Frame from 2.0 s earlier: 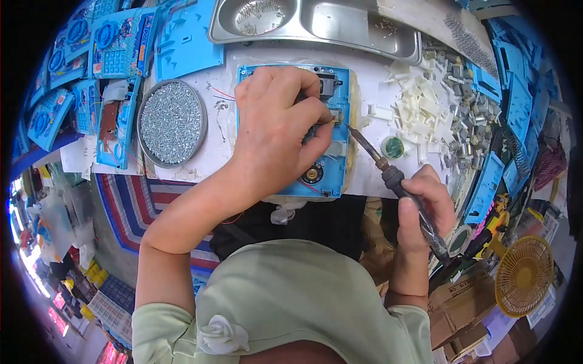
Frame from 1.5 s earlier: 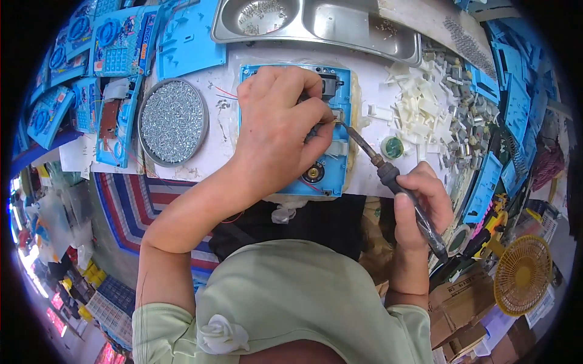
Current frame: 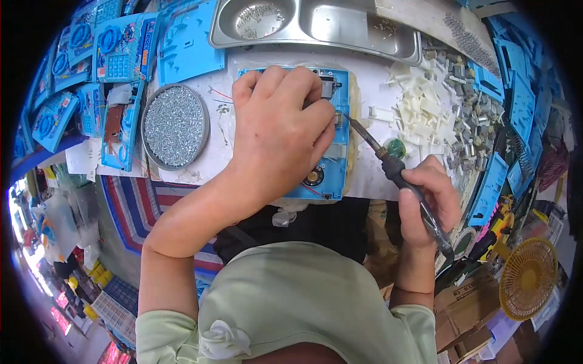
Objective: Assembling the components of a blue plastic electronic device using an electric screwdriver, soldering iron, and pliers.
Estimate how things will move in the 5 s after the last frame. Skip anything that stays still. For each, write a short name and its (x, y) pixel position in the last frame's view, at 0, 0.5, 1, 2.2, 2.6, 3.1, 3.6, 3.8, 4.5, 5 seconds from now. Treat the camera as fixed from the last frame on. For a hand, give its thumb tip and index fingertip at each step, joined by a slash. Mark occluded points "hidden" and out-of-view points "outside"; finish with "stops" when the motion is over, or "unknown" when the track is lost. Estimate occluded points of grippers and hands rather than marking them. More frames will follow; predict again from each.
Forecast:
soldering iron with black handle: (402, 179) (397, 178) (402, 178) (405, 145) (337, 81) (338, 76) (335, 67) (334, 66) (339, 67) (409, 129)
left hand: (321, 120)/(324, 114) (322, 123)/(322, 122) (322, 122)/(321, 121) (290, 110)/(292, 99) (298, 109)/(299, 106) (286, 102)/(294, 104) (290, 104)/(294, 102) (286, 102)/(290, 101) (288, 101)/(292, 97) (290, 111)/(287, 104)
right hand: (397, 189)/(407, 171) (389, 186)/(400, 169) (394, 187)/(407, 171) (404, 174)/(417, 132) (307, 106)/(314, 44) (307, 101)/(313, 43) (307, 95)/(314, 33) (304, 95)/(310, 38) (304, 94)/(315, 37) (375, 139)/(408, 113)

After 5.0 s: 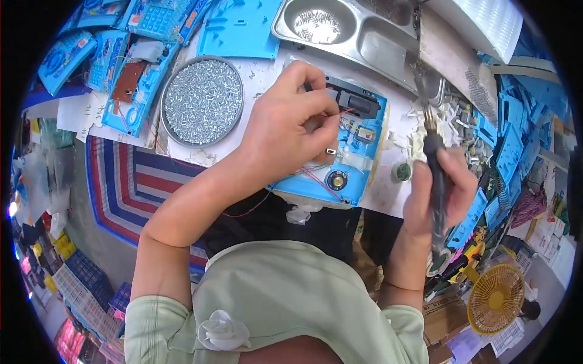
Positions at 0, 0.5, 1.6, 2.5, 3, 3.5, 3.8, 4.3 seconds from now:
soldering iron with black handle: (435, 159) (397, 187) (393, 183) (392, 178) (393, 178) (395, 180) (396, 180) (389, 173)
right hand: (404, 160)/(438, 148) (380, 186)/(400, 172) (378, 181)/(391, 168) (377, 177)/(390, 164) (378, 176)/(390, 163) (380, 179)/(394, 166) (380, 179)/(394, 165) (374, 171)/(386, 156)

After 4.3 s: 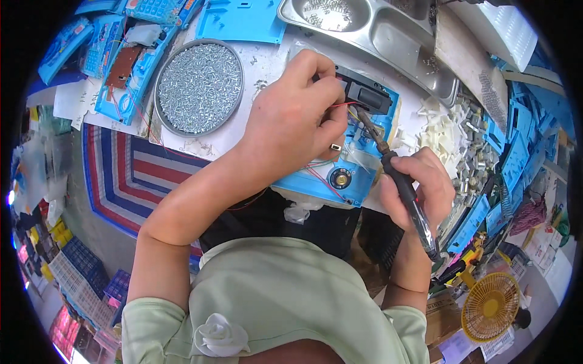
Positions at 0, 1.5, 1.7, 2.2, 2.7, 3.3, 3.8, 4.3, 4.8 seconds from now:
soldering iron with black handle: (398, 176) (430, 197) (433, 200) (396, 153) (433, 238) (404, 227) (405, 228) (412, 230) (406, 226)
left hand: (337, 107)/(335, 100) (344, 154)/(355, 138) (346, 169)/(359, 156) (346, 154)/(351, 145) (334, 168)/(342, 161) (332, 166)/(341, 160) unknown
right hand: (381, 172)/(396, 157) (407, 193)/(428, 183) (409, 195)/(432, 181) (366, 155)/(391, 126) (412, 233)/(425, 214) (386, 224)/(398, 210) (387, 226)/(400, 210) (393, 230)/(407, 212) (389, 225)/(400, 207)

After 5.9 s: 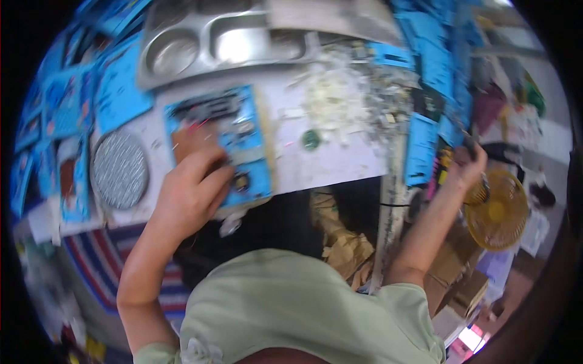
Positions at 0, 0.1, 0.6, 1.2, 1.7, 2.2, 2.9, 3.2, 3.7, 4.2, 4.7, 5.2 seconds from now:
soldering iron with black handle: (469, 147) (467, 151) (415, 100) (415, 100) (415, 100) (415, 100) hidden hidden hidden hidden hidden hidden
blue plastic back cover: hidden hidden hidden hidden hidden hidden hidden (438, 63) (477, 53) (165, 90) (231, 129) (218, 147)
left hand: (225, 177)/(232, 166) (219, 185)/(226, 174) (218, 181)/(229, 163) (228, 162)/(237, 138) (233, 154)/(241, 132) (236, 156)/(240, 131) (230, 148)/(238, 123) (233, 147)/(239, 123) (232, 150)/(238, 125) (107, 115)/(117, 56) (204, 169)/(175, 126) (204, 182)/(172, 142)
right hand: (474, 145)/(471, 143) (478, 152)/(470, 147) (449, 146)/(438, 132) (254, 128)/(270, 123) (264, 126)/(276, 121) (260, 123)/(274, 125) (249, 129)/(259, 110) (428, 47)/(436, 46) (498, 67)/(491, 43) unknown

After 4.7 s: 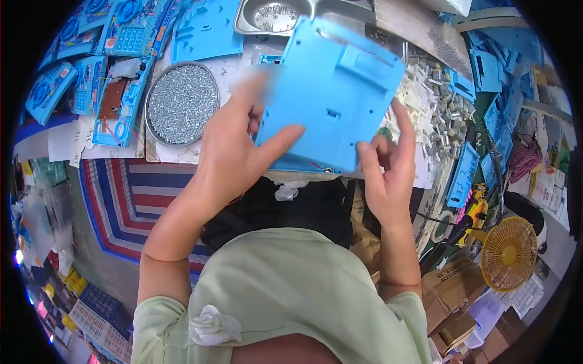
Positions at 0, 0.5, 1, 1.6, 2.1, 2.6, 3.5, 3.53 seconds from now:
blue plastic back cover: (330, 98) (306, 111) (301, 113) stops
left hand: (287, 126)/(270, 77) (278, 140)/(258, 91) (267, 148)/(255, 108) (192, 101)/(187, 100) (177, 96)/(166, 107) (230, 102)/(215, 116) (280, 75)/(256, 78) (277, 75)/(252, 78)
right hand: (359, 145)/(392, 102) (339, 135)/(347, 103) (338, 145)/(339, 110) (211, 88)/(206, 83) (239, 44)/(249, 37) (353, 69)/(358, 62) (358, 114)/(363, 108) (355, 114)/(361, 110)

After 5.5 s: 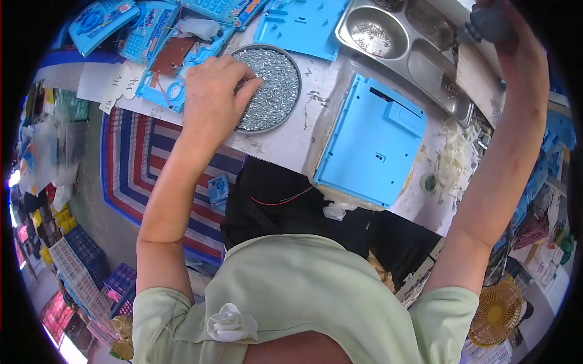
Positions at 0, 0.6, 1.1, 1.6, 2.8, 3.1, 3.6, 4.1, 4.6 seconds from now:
grey electric screwdriver: (492, 24) (510, 251) (502, 260) (460, 292) (521, 139) (526, 121) (501, 188) (497, 71) (474, 47)
left hand: (256, 83)/(249, 79) (370, 182)/(378, 177) (381, 194)/(387, 188) (363, 166)/(362, 158) (361, 174)/(365, 164) (362, 174)/(365, 167) (355, 160)/(359, 149) (269, 90)/(267, 85) (276, 90)/(266, 90)

